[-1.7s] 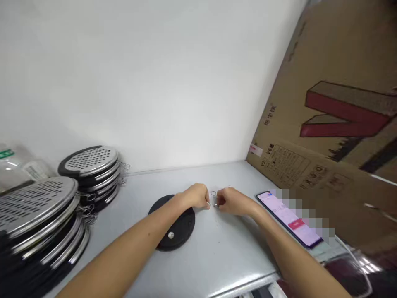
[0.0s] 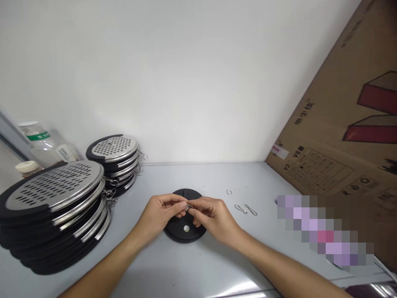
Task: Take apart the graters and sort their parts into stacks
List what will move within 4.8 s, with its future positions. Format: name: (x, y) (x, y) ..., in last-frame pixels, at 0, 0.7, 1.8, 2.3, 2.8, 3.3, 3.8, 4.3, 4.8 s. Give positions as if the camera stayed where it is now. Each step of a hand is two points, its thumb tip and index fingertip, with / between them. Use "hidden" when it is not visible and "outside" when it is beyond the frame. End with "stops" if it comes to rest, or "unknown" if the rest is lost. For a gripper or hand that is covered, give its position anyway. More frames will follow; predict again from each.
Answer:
small metal hook clip: (187, 206) (189, 210) (187, 215) (189, 204) (193, 210) (189, 190) (185, 188) stops
left hand: (188, 203)/(190, 203) (192, 216)/(193, 203) (192, 221)/(193, 214) (184, 204)/(187, 198) (187, 213)/(194, 211) (184, 189)/(187, 188) (180, 187)/(185, 186) (180, 190)/(185, 189) (180, 191)/(187, 192)
right hand: (190, 210)/(183, 208) (192, 212)/(194, 221) (193, 213)/(198, 230) (194, 206)/(191, 213) (193, 215)/(196, 205) (191, 192)/(193, 190) (193, 189)/(184, 188) (194, 191)/(183, 190) (193, 192)/(183, 193)

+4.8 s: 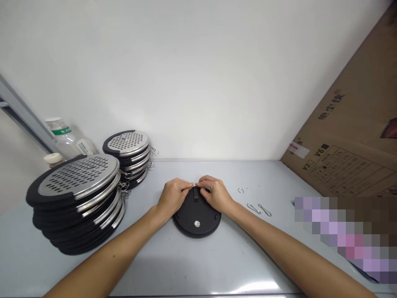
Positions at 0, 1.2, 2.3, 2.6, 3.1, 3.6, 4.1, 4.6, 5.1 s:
small metal hook clip: (195, 184) (201, 183) hidden hidden hidden hidden (217, 181) (220, 179) (210, 187)
black round plastic holder: (197, 212) (197, 212) (199, 187) (197, 180) (207, 204) (206, 225) (208, 225) (209, 222) (204, 232)
slotted steel grater lid: hidden hidden (199, 196) (199, 185) (210, 200) (208, 218) (210, 219) (210, 216) (204, 226)
left hand: (190, 187)/(197, 187) (187, 236)/(192, 190) (187, 196)/(189, 187) (182, 187)/(185, 183) (193, 208)/(185, 171) (195, 199)/(194, 187) (196, 210)/(199, 192) (197, 212)/(200, 194) (193, 214)/(193, 207)
right hand: (203, 188)/(193, 188) (209, 199)/(201, 188) (215, 202)/(210, 190) (217, 197)/(214, 193) (223, 181)/(221, 190) (210, 186)/(206, 198) (219, 178)/(218, 178) (223, 175)/(221, 175) (209, 186)/(208, 186)

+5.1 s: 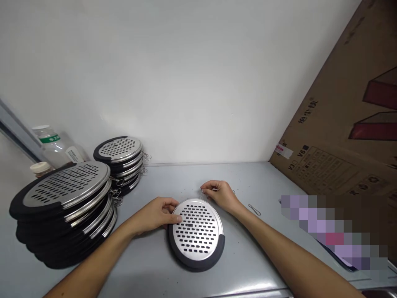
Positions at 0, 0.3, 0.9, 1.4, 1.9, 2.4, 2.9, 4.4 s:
small metal hook clip: (202, 190) (200, 195) (192, 211) stops
black round plastic holder: (197, 236) (196, 238) (194, 237) (192, 240) (185, 244) (189, 239) (188, 239) (189, 254)
slotted steel grater lid: (197, 229) (195, 231) (194, 230) (193, 231) (193, 231) (196, 226) (205, 191) (208, 193)
left hand: (185, 218)/(186, 212) (182, 224)/(183, 219) (182, 222)/(182, 206) (181, 218)/(182, 206) (180, 237)/(188, 205) (184, 220)/(185, 209) (184, 229)/(186, 218) (209, 220)/(201, 177)
right hand: (202, 190)/(200, 190) (205, 194)/(200, 193) (233, 201)/(228, 199) (230, 202)/(223, 190) (189, 229)/(186, 204) (192, 217)/(191, 204) (208, 177)/(208, 176) (213, 173)/(193, 172)

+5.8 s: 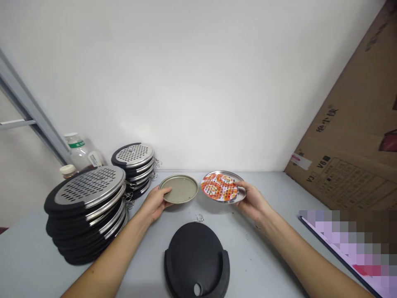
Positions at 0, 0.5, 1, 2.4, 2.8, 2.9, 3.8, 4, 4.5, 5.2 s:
slotted steel grater lid: (224, 186) (223, 188) (211, 194) (218, 183) (216, 181) (222, 180) stops
olive round metal tray: (179, 190) (186, 206) (192, 210) stops
perforated disc with orange patterned side: (219, 187) (220, 188) (206, 199) (185, 179) stops
black round plastic holder: (84, 192) (84, 192) (84, 192) (84, 192) (84, 192) (84, 192) (84, 184) (78, 173) (219, 208) (227, 245)
slotted steel grater lid: (90, 185) (90, 185) (90, 185) (90, 185) (90, 185) (90, 185) (90, 178) (83, 167) (221, 201) (235, 207)
left hand: (172, 188)/(173, 184) (173, 200)/(174, 197) (202, 220)/(207, 200) (188, 199)/(185, 185) (183, 200)/(181, 183) (186, 197)/(184, 178) (76, 164)/(77, 166) (61, 154)/(65, 151) (204, 193)/(203, 180) (212, 227)/(211, 205)
right hand: (232, 185)/(226, 177) (231, 184)/(227, 177) (218, 188)/(212, 185) (221, 198)/(226, 180) (220, 193)/(225, 178) (221, 193)/(227, 177) (224, 188)/(222, 183) (223, 186)/(221, 183) (233, 190)/(225, 180) (245, 193)/(238, 192)

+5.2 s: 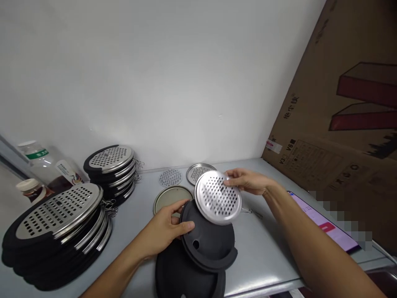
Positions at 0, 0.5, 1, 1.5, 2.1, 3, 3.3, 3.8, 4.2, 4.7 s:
black round plastic holder: (209, 235) (216, 248) (220, 247) stops
slotted steel grater lid: (218, 197) (210, 179) (201, 197) (199, 202) (197, 193) (220, 166) (215, 170) (200, 181) (190, 186) (203, 172)
silver round metal tray: hidden hidden (186, 205) (181, 209) (158, 190) (168, 197) (173, 206) (165, 210) stops
silver perforated disc: hidden hidden hidden hidden (201, 196) (218, 167) (214, 171) (201, 184) (189, 188) (169, 169)
left hand: (195, 221)/(195, 199) (200, 219)/(201, 209) (184, 197)/(189, 180) (207, 222)/(193, 179) (159, 179)/(176, 172) (159, 189)/(159, 179) (162, 195)/(165, 188) (181, 198)/(180, 180) (184, 206)/(189, 198) (156, 170)/(158, 169)
right hand: (226, 183)/(220, 182) (217, 167)/(211, 169) (205, 175)/(200, 168) (204, 192)/(195, 167) (212, 172)/(196, 174) (227, 168)/(225, 159) (223, 171)/(220, 162) (211, 176)/(209, 173) (204, 178)/(196, 179) (217, 168)/(217, 164)

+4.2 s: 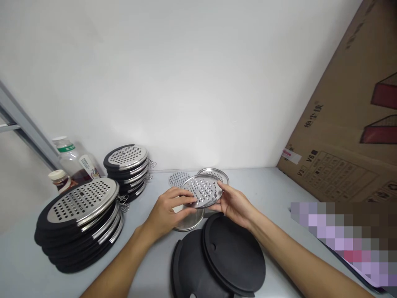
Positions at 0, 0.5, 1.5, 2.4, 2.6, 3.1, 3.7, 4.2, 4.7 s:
slotted steel grater lid: (205, 190) (217, 177) (211, 178) stops
silver perforated disc: (200, 192) (179, 171) hidden (182, 179) stops
black round plastic holder: (76, 209) (76, 209) (76, 209) (76, 209) (76, 209) (73, 209) (130, 196) (216, 205) (234, 242)
round steel grater tin with slotted lid: (82, 200) (82, 200) (82, 200) (82, 200) (82, 200) (80, 200) (136, 188) (219, 197) (250, 171)
left hand: (194, 210)/(200, 202) (168, 170)/(169, 170) unknown
right hand: (215, 183)/(207, 184) (228, 173)/(229, 169) (225, 177)/(227, 171) (225, 182)/(226, 178) (221, 193)/(221, 198) (219, 200)/(216, 199) (220, 188)/(215, 194) (223, 187)/(217, 181) (246, 162)/(242, 167)

